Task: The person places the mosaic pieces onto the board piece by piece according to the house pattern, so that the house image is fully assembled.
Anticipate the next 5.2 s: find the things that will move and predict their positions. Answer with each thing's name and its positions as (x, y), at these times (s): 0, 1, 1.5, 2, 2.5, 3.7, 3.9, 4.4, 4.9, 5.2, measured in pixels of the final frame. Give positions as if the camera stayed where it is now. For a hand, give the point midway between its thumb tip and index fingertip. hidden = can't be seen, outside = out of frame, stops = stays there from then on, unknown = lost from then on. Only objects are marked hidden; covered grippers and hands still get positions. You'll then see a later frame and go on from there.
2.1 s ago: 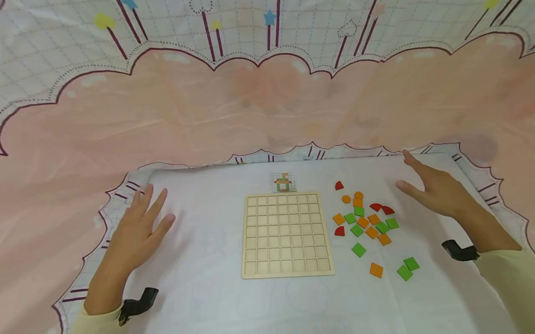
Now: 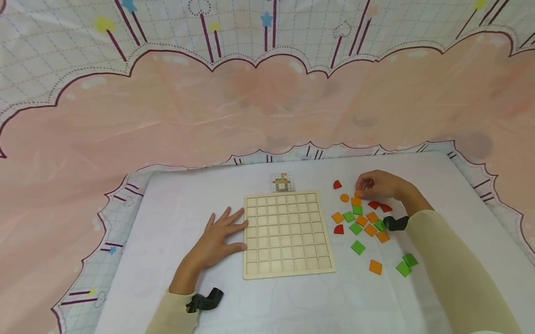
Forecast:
orange round tile: (358, 194) (327, 190) (305, 192) (293, 194) (292, 199) stops
right hand: (351, 194) (322, 188) (301, 190) (289, 191) (287, 195) (288, 197) (289, 196) (313, 186) (335, 192) (337, 196)

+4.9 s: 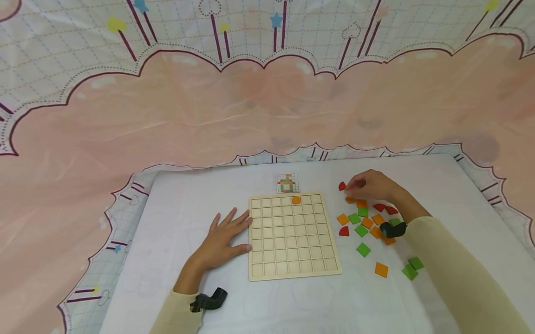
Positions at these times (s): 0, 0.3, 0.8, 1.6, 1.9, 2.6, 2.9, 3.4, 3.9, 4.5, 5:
orange round tile: (350, 199) (350, 199) (349, 198) (349, 197) (347, 196) (309, 195) (297, 196) (286, 197) stops
right hand: (340, 193) (342, 197) (342, 199) (343, 197) (340, 194) (303, 192) (291, 194) (281, 195) stops

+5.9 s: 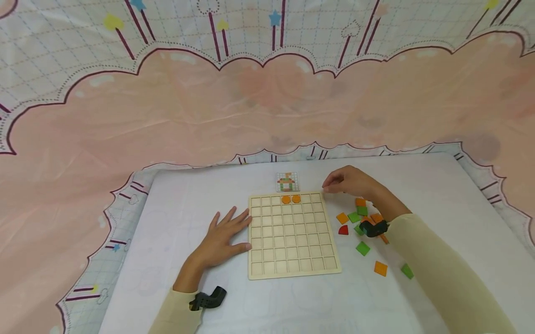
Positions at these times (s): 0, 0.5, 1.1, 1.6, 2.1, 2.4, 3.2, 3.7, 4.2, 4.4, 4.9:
orange square tile: (360, 201) (360, 201) (361, 202) (361, 202) (360, 201) (349, 197) (302, 199) (287, 202) (286, 208) stops
right hand: (318, 189) (347, 194) (357, 202) (355, 203) (353, 201) (344, 196) (298, 197) (282, 199) (282, 205) stops

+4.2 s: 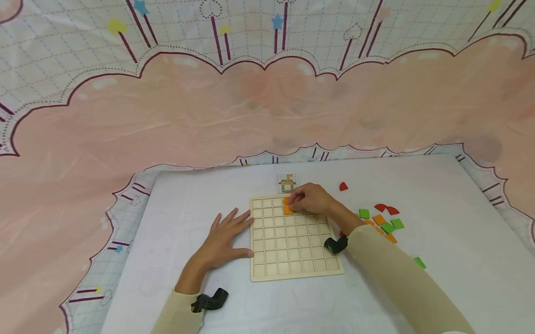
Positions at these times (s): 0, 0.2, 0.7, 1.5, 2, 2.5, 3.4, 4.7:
red quarter-circle tile: (380, 208) (380, 208) (380, 208) hidden hidden hidden (380, 207) (332, 204)
right hand: (284, 207) (284, 207) (284, 208) (307, 197) (339, 207) (355, 213) (370, 208) (324, 207)

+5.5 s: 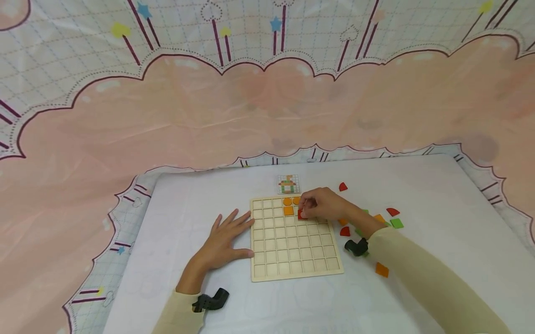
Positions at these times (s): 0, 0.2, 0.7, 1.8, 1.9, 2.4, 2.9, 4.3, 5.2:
green square tile: (355, 219) (355, 219) (355, 219) (355, 219) (355, 219) (355, 218) (355, 218) (340, 212) (293, 216)
right hand: (295, 213) (293, 215) (293, 219) (325, 217) (331, 216) (348, 216) (348, 218) (333, 211) (288, 214)

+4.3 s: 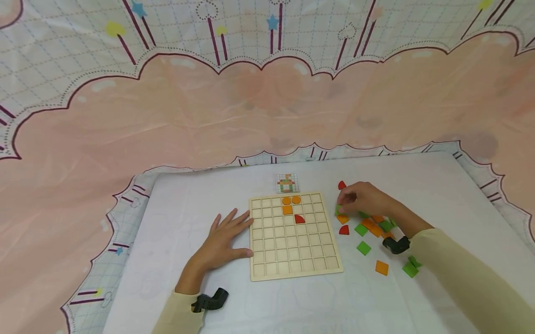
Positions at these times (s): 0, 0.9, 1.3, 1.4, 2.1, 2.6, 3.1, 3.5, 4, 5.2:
green square tile: (339, 211) (292, 216) (288, 219) stops
green square tile: (363, 212) (363, 212) (363, 212) (363, 212) (363, 212) (363, 212) (363, 212) (363, 212) (363, 212) (332, 207)
right hand: (332, 210) (286, 214) (282, 217) (283, 217) (283, 218) (288, 217) (310, 212) (342, 207) (356, 213) (327, 204)

